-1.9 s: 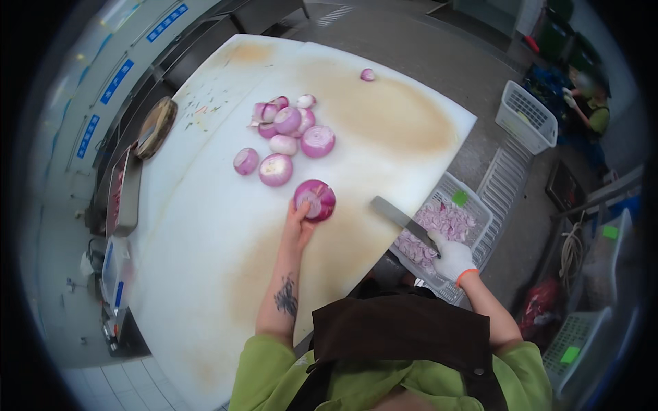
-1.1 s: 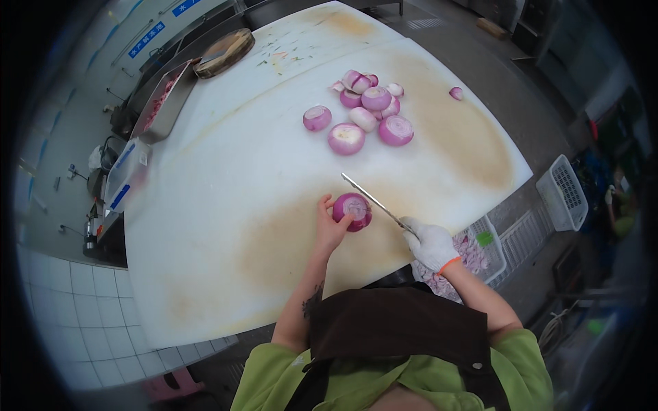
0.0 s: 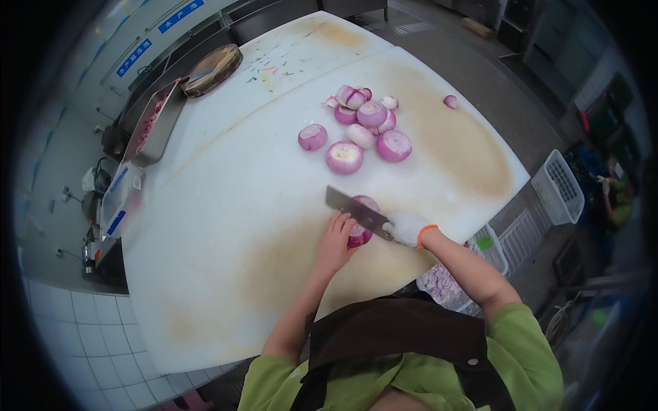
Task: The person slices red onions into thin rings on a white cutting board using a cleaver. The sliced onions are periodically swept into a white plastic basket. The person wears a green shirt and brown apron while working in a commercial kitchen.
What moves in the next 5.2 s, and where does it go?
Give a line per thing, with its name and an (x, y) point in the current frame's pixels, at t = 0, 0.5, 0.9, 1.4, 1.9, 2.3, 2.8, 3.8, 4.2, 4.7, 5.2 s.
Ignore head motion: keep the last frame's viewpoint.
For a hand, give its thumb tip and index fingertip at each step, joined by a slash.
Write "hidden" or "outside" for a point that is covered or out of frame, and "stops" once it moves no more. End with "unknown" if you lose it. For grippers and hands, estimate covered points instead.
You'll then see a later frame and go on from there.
steel cleaver: (359, 213) (376, 226) (372, 225) (370, 225) (368, 233) (366, 234) (364, 234) (353, 236) (354, 239) (352, 241) (368, 225)
dark red onion: (359, 226) (359, 243) (365, 245) (367, 246) (367, 247) (365, 247) (366, 248) (365, 251) (365, 253) (365, 256) (369, 247)
red onion half: (366, 204) (388, 188) stops
left hand: (356, 244)/(354, 223) (362, 251)/(355, 232) (366, 257)/(367, 237) (370, 261)/(368, 238) (371, 259)/(367, 238) (371, 260)/(365, 240) (372, 260)/(366, 242) (370, 260)/(365, 246) (368, 260)/(364, 247) (368, 263)/(363, 250) (370, 255)/(368, 239)
right hand: (386, 228)/(389, 227) (404, 249)/(411, 248) (399, 251)/(406, 249) (399, 254)/(407, 253) (399, 255)/(407, 252) (399, 257)/(405, 255) (397, 259)/(401, 254) (390, 259)/(395, 251) (394, 259)/(395, 254) (384, 260)/(391, 255) (396, 244)/(403, 239)

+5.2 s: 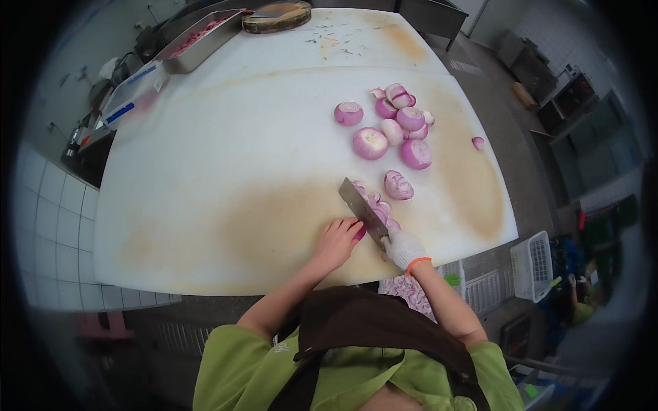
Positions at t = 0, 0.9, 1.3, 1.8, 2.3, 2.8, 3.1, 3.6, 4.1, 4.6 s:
steel cleaver: (364, 213) (351, 217) (354, 216) (350, 218) (306, 215) (389, 211) (370, 233) (376, 219) (365, 217) (361, 219)
red onion half: (398, 186) (398, 186) (398, 186) (398, 186) (402, 193) (373, 174) (344, 227) (356, 233) stops
pile of red onion slices: (380, 210) (380, 210) (380, 210) (380, 210) (380, 210) (405, 210) stops
left hand: (355, 241)/(360, 225) (352, 239)/(353, 231) (353, 239)/(352, 234) (352, 238)/(353, 234) (389, 195)/(406, 180) (378, 173)/(379, 167) (353, 234)/(349, 215) (352, 242)/(364, 226) (354, 243)/(364, 225) (357, 245)/(362, 226)
right hand: (383, 240)/(390, 239) (379, 250)/(385, 247) (376, 250)/(383, 247) (372, 248)/(381, 247) (336, 251)/(342, 251) (395, 236)/(401, 236) (391, 256)/(396, 251) (394, 250)/(402, 248) (386, 249)/(394, 246) (384, 250)/(392, 247)

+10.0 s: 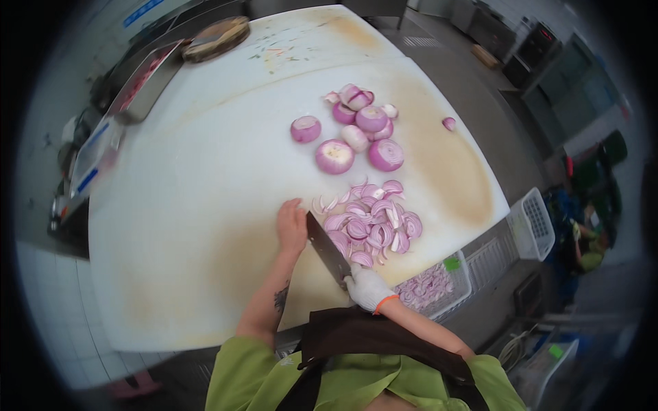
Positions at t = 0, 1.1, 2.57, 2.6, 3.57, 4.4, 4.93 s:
steel cleaver: (328, 252) (434, 300) (408, 243) (407, 241) (359, 237) (362, 233) (354, 223)
pile of red onion slices: (371, 223) (450, 284) (438, 280) stops
light purple peeled onion: (334, 156) (334, 156) (334, 156) (333, 156) (356, 235) (339, 238) (339, 244)
left hand: (302, 210)/(300, 201) (467, 263)/(472, 262) (337, 174)/(326, 140) (337, 175)/(326, 141) (364, 208)/(365, 183) (341, 244)/(332, 224) (333, 258)/(335, 237)
right hand: (349, 277)/(357, 273) (429, 327)/(434, 329) (419, 283)/(423, 278) (419, 282)/(423, 278) (382, 256)/(384, 256) (383, 260)/(387, 261) (376, 254)/(382, 255)

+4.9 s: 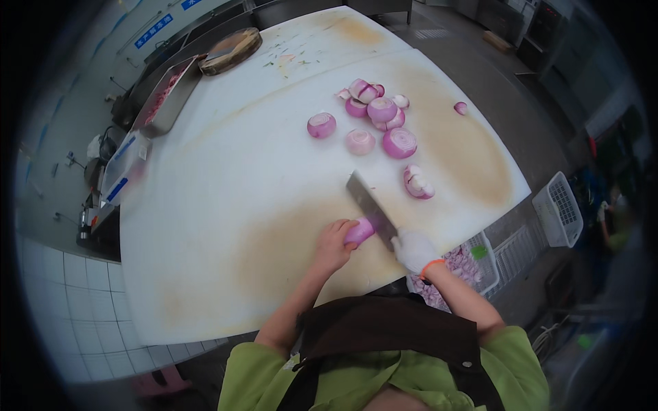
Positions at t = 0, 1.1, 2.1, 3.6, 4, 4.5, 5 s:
steel cleaver: (372, 211) (362, 203) (350, 219) (358, 210) (358, 219) (363, 210) (362, 214)
left hand: (355, 246)/(354, 225) (368, 248)/(361, 233) (361, 247)/(358, 235) (365, 239)/(362, 233) (366, 239)/(363, 233) (359, 234)/(356, 229) (400, 191)/(417, 166)
right hand: (395, 239)/(402, 240) (390, 240)/(396, 235) (383, 244)/(389, 237) (389, 239)/(398, 234) (386, 245)/(394, 239) (389, 240)/(395, 237) (386, 243)/(391, 243)

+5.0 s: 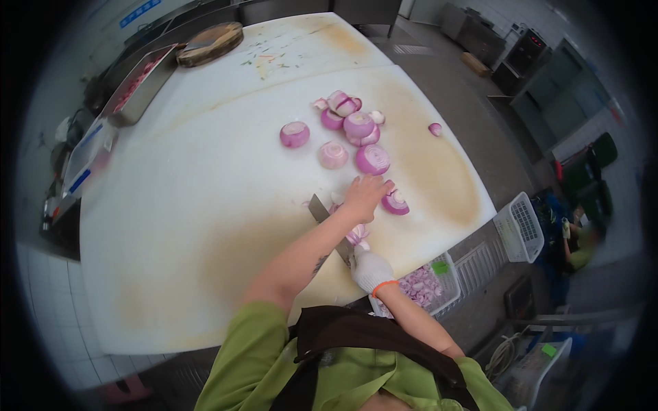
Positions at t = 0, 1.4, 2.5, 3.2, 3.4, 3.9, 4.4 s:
steel cleaver: (331, 228) (348, 225) (333, 226) (332, 221) (326, 232) (321, 231) (320, 230)
light purple onion half: (395, 201) (331, 244) (331, 245) (331, 248) (330, 251) stops
pile of pale onion slices: (357, 233) (374, 214) (358, 220) stops
left hand: (370, 207)/(389, 184) (323, 259)/(325, 240) (333, 259)/(328, 243) (333, 260)/(326, 245) (333, 261)/(326, 246) (334, 261)/(325, 248) (326, 262)/(322, 250)
right hand: (354, 259)/(359, 258) (365, 254)/(373, 253) (358, 252)/(366, 248) (359, 254)/(368, 251) (352, 260)/(362, 256) stops

